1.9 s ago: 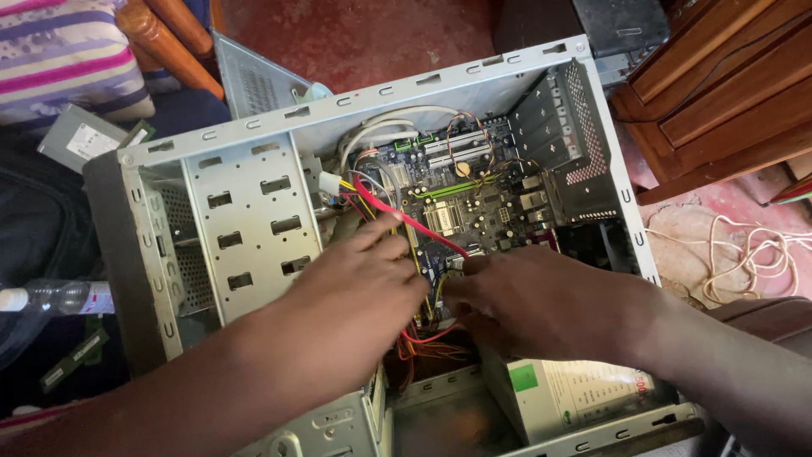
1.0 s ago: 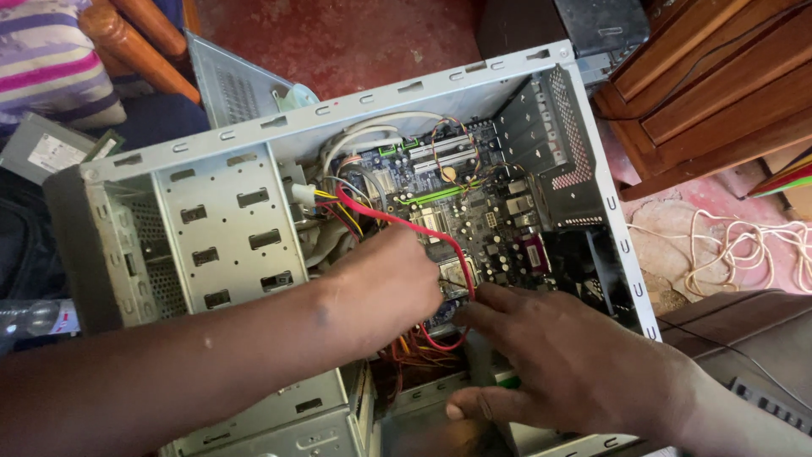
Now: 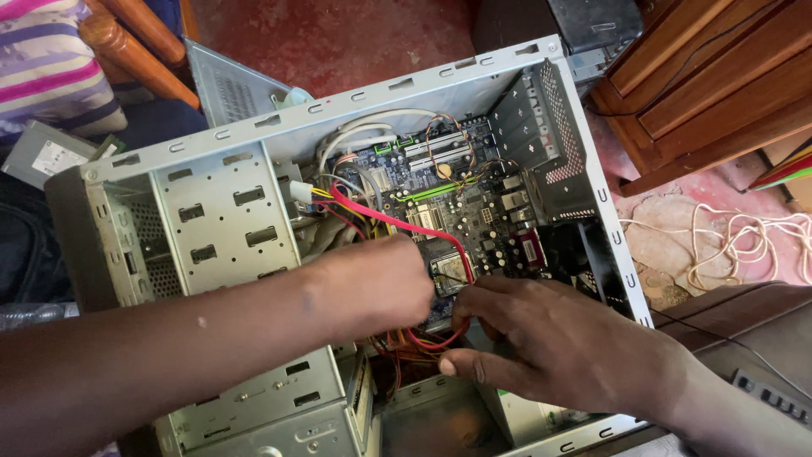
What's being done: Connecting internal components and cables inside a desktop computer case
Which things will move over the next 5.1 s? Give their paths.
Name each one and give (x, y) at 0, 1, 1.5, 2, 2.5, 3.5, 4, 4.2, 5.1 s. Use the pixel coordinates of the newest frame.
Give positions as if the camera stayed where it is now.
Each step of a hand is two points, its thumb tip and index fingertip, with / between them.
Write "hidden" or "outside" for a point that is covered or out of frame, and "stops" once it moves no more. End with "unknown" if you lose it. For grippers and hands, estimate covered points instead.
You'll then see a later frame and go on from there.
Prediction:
red SATA cable: (416, 228) (416, 228) (416, 228) (423, 227) (463, 232) (464, 176) (473, 155) (476, 159) (440, 173)
bundle of multicoloured power wires with white connectors: (406, 340) (405, 356) (406, 351) (398, 324) (377, 327) (378, 327) (391, 310) (393, 319) (416, 308)
left hand: (389, 301)/(376, 315) (407, 327)/(393, 329) (390, 315)/(379, 325) (375, 288)/(377, 285) (402, 235)/(411, 239) (450, 195)/(451, 184) (454, 190)/(449, 177) (462, 194)/(452, 181) (435, 282)/(415, 209)
right hand: (445, 365)/(459, 342) (433, 368)/(440, 339) (437, 369)/(458, 351) (443, 314)/(441, 320) (411, 312)/(410, 303) (367, 282)/(384, 270) (395, 294)/(410, 286) (376, 283)/(389, 268) (429, 200)/(438, 249)

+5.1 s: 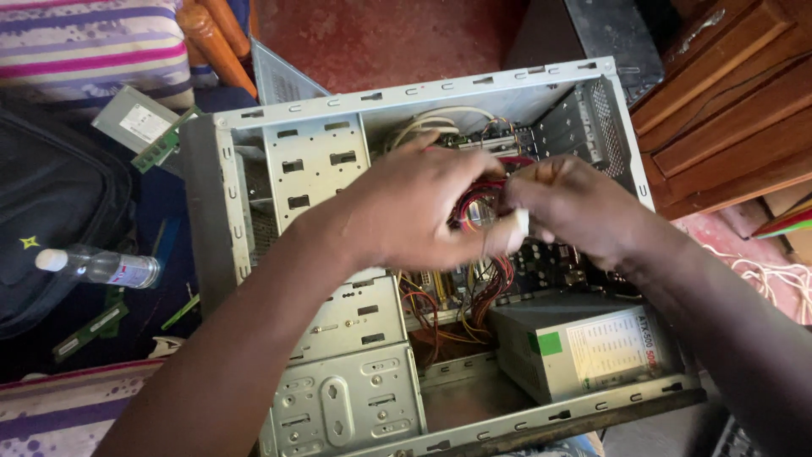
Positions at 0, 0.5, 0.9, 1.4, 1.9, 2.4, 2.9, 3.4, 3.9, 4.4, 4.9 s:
red SATA cable: (514, 161) (511, 173) (506, 173) (502, 172) (503, 176) (506, 154) (500, 168) (493, 185) stops
bundle of multicoloured power wires with white connectors: (482, 273) (474, 252) (448, 304) (437, 311) (446, 310) (455, 297) (491, 271) (497, 282) (442, 309) (434, 296) (457, 353)
left hand: (516, 240)/(491, 187) (466, 175)/(466, 170) (478, 177)/(477, 173) (473, 184)/(471, 179) (470, 184)/(471, 182) (465, 172)/(467, 172) (494, 220)/(514, 157) (507, 235)/(518, 244) (486, 375)/(500, 369) (466, 397)/(466, 384) (459, 297)/(452, 257)
right hand: (499, 185)/(499, 229) (501, 212)/(501, 258) (450, 257)/(449, 257) (449, 256)/(452, 261) (441, 248)/(452, 257) (437, 250)/(436, 232) (545, 171)/(517, 187) (526, 240)/(503, 246) (490, 257)/(475, 258) (431, 279)/(439, 289) (489, 318)/(528, 343)

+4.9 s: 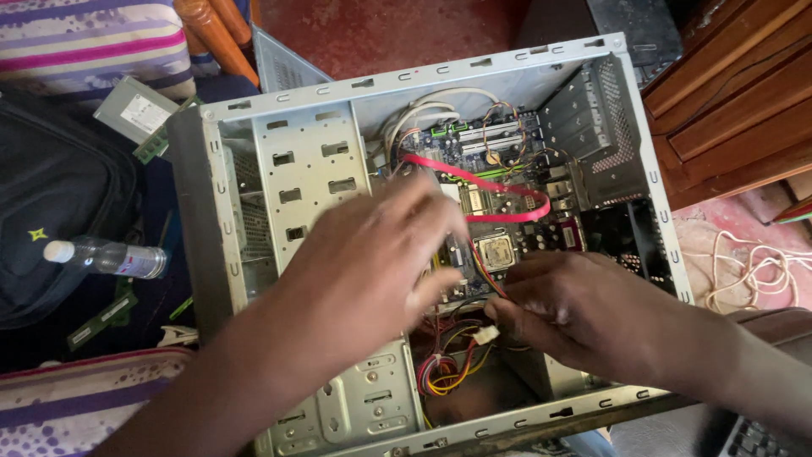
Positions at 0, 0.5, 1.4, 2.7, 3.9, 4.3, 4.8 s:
red SATA cable: (507, 193) (493, 171) (466, 202) (506, 25) (489, 101) (490, 123) (467, 45)
bundle of multicoloured power wires with white connectors: (454, 349) (457, 345) (453, 337) (454, 333) (451, 334) (450, 331) (452, 337)
left hand: (456, 291)/(448, 250) (430, 205)/(430, 173) (425, 202)/(430, 172) (432, 9)/(445, 23) (414, 169)/(430, 132) (453, 179)/(443, 170) (434, 105)/(410, 90)
right hand: (487, 314)/(528, 340) (540, 221)/(553, 285) (587, 214)/(550, 216) (482, 156)/(447, 161) (518, 170)/(505, 182) (535, 144)/(523, 169) (471, 189)/(467, 181)

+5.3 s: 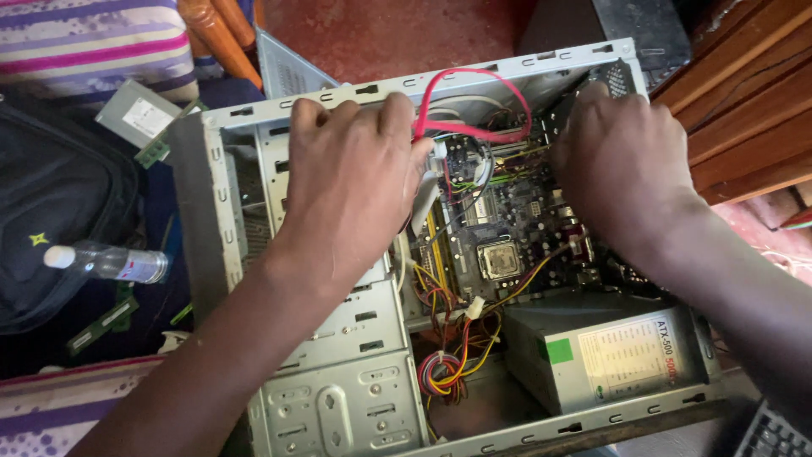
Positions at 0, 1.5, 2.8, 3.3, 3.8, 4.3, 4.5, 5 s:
red SATA cable: (476, 102) (481, 125) (480, 153) (477, 168) (448, 85) (455, 139) stops
bundle of multicoloured power wires with white connectors: (454, 349) (458, 344) (458, 354) (455, 349) (447, 350) (455, 340) (434, 356) (433, 365)
left hand: (430, 145)/(399, 126) (470, 231)/(469, 230) (497, 199)/(468, 233) (461, 184)/(441, 223) (348, 43)/(352, 70) (448, 297)/(418, 236) (480, 444)/(434, 289) (380, 346)/(353, 336)
right hand: (571, 127)/(594, 128) (519, 261)/(488, 264) (481, 236)/(515, 225) (512, 245)/(510, 212) (355, 448)/(353, 426) (353, 396)/(322, 354) (422, 338)/(398, 316) (353, 289)/(379, 255)

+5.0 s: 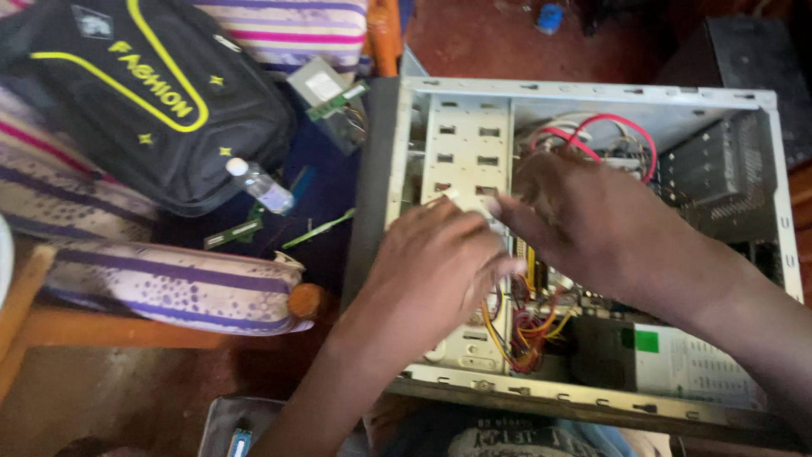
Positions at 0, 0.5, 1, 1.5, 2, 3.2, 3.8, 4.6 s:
grey metal power supply unit with cables: (325, 95) (325, 95) (325, 95) (325, 95) (325, 95) outside outside outside
bundle of multicoloured power wires with white connectors: (527, 330) (522, 341) (504, 309) (491, 290) stops
green RAM stick: (337, 102) (337, 102) (337, 102) (351, 92) hidden (342, 144) stops
left hand: (520, 267)/(489, 263) (488, 385)/(499, 283) (414, 227)/(403, 208) (354, 106)/(342, 92) (353, 153)/(349, 141) outside outside outside
right hand: (504, 223)/(525, 210) (523, 306)/(530, 291) (431, 254)/(412, 254) (390, 317)/(411, 247) (394, 174)/(406, 155) outside (628, 51)/(662, 60) (688, 237)/(664, 205)

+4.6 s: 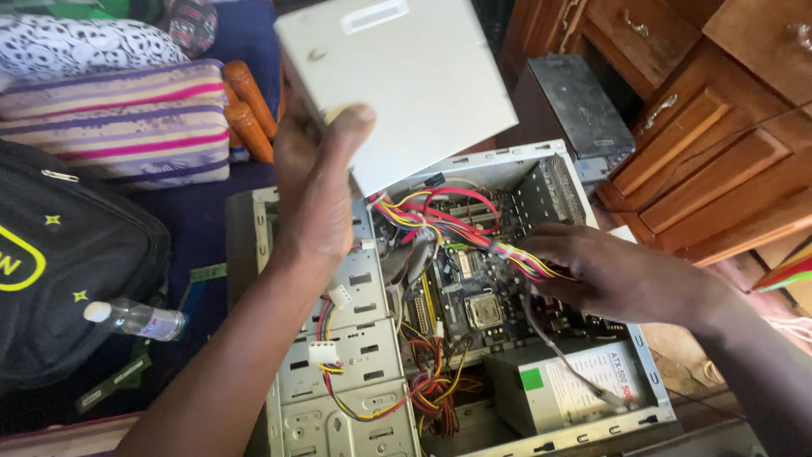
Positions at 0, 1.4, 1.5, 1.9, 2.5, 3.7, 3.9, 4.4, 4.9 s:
grey metal power supply unit with cables: (397, 86) (384, 133) (373, 145) (350, 163) (373, 167) (394, 173) stops
left hand: (361, 113)/(337, 76) (342, 144)/(303, 81) (335, 166)/(306, 111) (310, 184)/(294, 148) (339, 188)/(319, 154) (355, 187)/(354, 168) (353, 188)/(348, 167) stops
right hand: (537, 290)/(513, 262) (465, 306)/(444, 295) (460, 308)/(433, 290) (432, 324)/(406, 301) (448, 310)/(441, 318) (443, 308)/(420, 322) (445, 308)/(423, 318) (435, 312)/(415, 322) (442, 309)/(421, 319)

